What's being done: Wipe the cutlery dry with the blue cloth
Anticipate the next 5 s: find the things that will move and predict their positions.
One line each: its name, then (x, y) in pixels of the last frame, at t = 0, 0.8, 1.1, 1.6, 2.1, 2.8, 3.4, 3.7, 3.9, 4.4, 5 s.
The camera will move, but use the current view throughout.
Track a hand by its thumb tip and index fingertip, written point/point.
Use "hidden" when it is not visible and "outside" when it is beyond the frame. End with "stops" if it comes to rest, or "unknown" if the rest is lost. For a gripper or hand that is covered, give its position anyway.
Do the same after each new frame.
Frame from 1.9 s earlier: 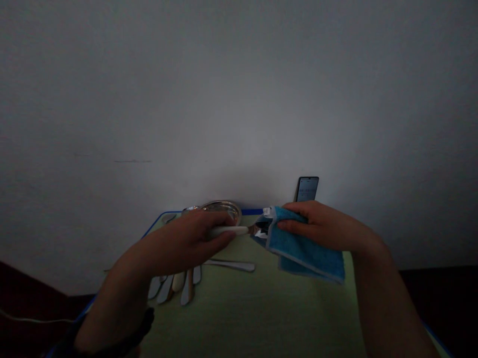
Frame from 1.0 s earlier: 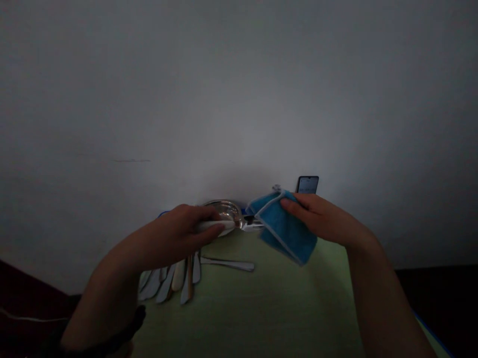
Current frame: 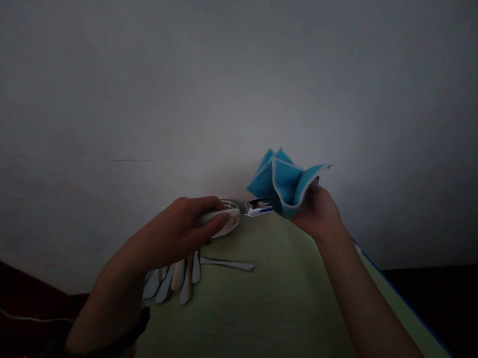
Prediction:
white-handled fork: (235, 213) (237, 208) (233, 210) (236, 214) (241, 223) (244, 223) (245, 218) (245, 221) (245, 219) (249, 219) (263, 232)
blue cloth: (285, 184) (268, 201) (257, 202) (264, 221) (274, 237) (273, 233) (273, 221) (271, 227) (270, 223) (266, 213) (284, 216)
left hand: (229, 218)/(229, 222) (238, 211)/(233, 216) (241, 211)/(239, 217) (238, 217)/(239, 216) (246, 226)/(246, 228) (246, 227)/(247, 225) (244, 221)/(241, 231) (245, 224)/(242, 230) (247, 223)/(243, 230) (253, 222)/(245, 238) (256, 238)/(256, 236)
right hand: (302, 172)/(286, 172) (272, 183)/(257, 186) (257, 198)/(253, 194) (262, 216)/(259, 221) (257, 233)/(257, 231) (268, 228)/(267, 230) (270, 214)/(269, 221) (266, 218)/(267, 224) (262, 213)/(268, 222) (276, 204)/(269, 207) (296, 214)/(284, 210)

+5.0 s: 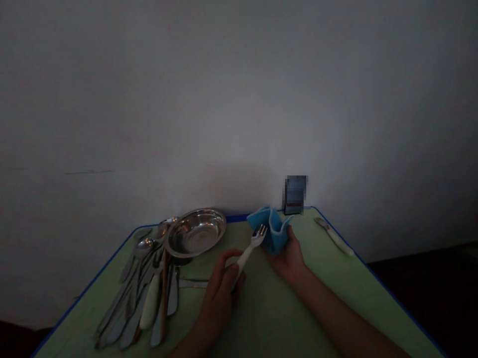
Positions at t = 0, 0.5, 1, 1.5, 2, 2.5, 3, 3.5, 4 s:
white-handled fork: (247, 253) (238, 265) (251, 264) (246, 254) (250, 264) (251, 261) (256, 267) (254, 262) (268, 258)
blue cloth: (271, 228) (249, 241) (251, 237) (250, 231) (246, 236) (249, 238) (251, 241) (247, 239) (255, 234)
left hand: (239, 262)/(240, 257) (242, 265)/(238, 270) (253, 279)/(246, 287) (244, 267)/(239, 278) (251, 274)/(246, 284) (248, 274)/(247, 280) (255, 297)/(260, 297) (256, 289)/(264, 293) (256, 288)/(255, 288)
right hand: (284, 224)/(272, 221) (264, 232)/(248, 234) (263, 229)/(252, 234) (264, 231)/(256, 232) (252, 241)/(248, 241) (256, 234)/(254, 239) (264, 228)/(255, 235) (252, 240)/(251, 241) (262, 231)/(258, 234)

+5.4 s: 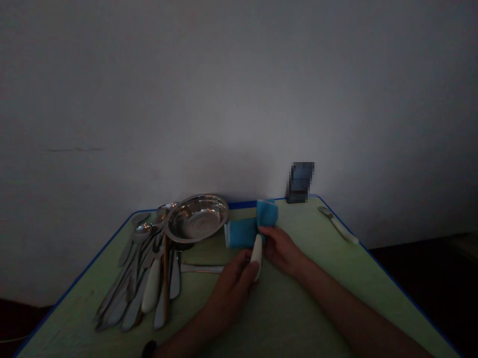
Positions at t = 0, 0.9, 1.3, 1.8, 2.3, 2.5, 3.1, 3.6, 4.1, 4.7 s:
left hand: (257, 262)/(260, 261) (256, 269)/(262, 268) (256, 270)/(263, 274) (259, 275)/(268, 273) (259, 274)/(268, 272) (259, 273)/(268, 269) (253, 272)/(262, 275) (254, 264)/(255, 291) (258, 267)/(256, 294) (258, 264)/(256, 286)
right hand: (259, 226)/(260, 227) (260, 232)/(260, 231) (257, 232)/(257, 232) (257, 235)/(259, 236) (257, 230)/(260, 233) (261, 222)/(260, 230) (270, 215)/(260, 221) (274, 221)/(268, 226) (273, 222)/(270, 226) (278, 215)/(265, 222)

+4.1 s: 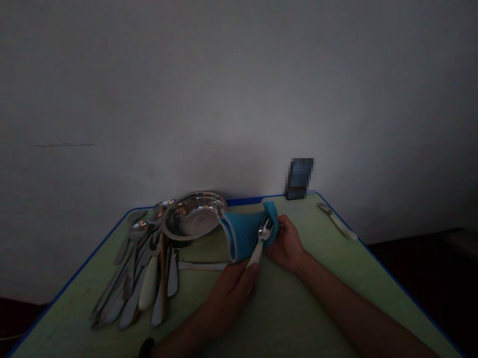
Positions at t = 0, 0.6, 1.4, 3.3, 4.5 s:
white-handled fork: (256, 254) (255, 249) (251, 245) (256, 255) (255, 250)
blue cloth: (249, 231) (250, 226) (254, 217) (255, 224) (254, 226)
left hand: (257, 264)/(255, 291) (257, 261)/(255, 284) (255, 259)/(256, 276) (261, 266)/(260, 277) (259, 263)/(262, 268)
right hand: (272, 219)/(269, 223) (277, 212)/(264, 219) (275, 214)/(262, 215) (269, 220)/(269, 221) (270, 217)/(267, 221)

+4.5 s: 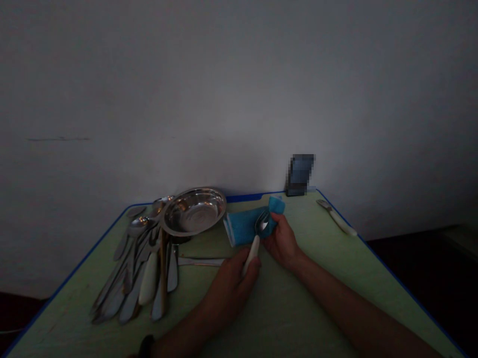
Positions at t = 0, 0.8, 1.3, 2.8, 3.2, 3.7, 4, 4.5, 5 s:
left hand: (259, 259)/(262, 264) (253, 261)/(254, 239) (253, 256)/(255, 240) (252, 250)/(252, 231) (251, 249)/(252, 231) (251, 249)/(251, 233) (251, 247)/(258, 247) (251, 247)/(257, 251) (252, 250)/(258, 254)
right hand: (270, 213)/(267, 218) (263, 225)/(260, 227) (262, 228)/(263, 233) (282, 210)/(268, 211) (269, 216)/(268, 212) (279, 207)/(269, 212) (271, 212)/(264, 216) (265, 218)/(261, 219) (258, 223)/(257, 219)

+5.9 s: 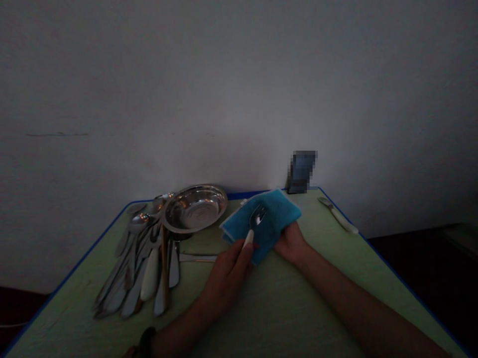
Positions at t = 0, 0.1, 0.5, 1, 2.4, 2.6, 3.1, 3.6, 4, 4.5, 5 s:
white-handled fork: (249, 238) (249, 237) (252, 240) (250, 238) (261, 237) (261, 237) (260, 235) (260, 235) (260, 233) (256, 238) (257, 242)
blue cloth: (261, 222) (257, 222) (254, 228) (253, 229) (261, 227) (261, 226) (261, 227) (261, 227) (261, 227) (256, 228) (256, 227)
left hand: (253, 245)/(259, 250) (252, 244)/(259, 250) (255, 248)/(260, 260) (252, 243)/(259, 252) (258, 265)/(259, 275) (259, 263)/(259, 274) (258, 259)/(257, 275) (258, 259)/(257, 275) (253, 253)/(249, 247) (256, 253)/(259, 257) (256, 253)/(262, 263)
right hand: (274, 205)/(261, 210) (267, 211)/(259, 215) (257, 223)/(256, 219) (257, 222)/(256, 218) (266, 208)/(264, 209) (265, 209)/(263, 209) (265, 210)/(264, 210) (266, 210)/(264, 210) (265, 211)/(263, 211) (256, 223)/(257, 218) (260, 215)/(258, 221)

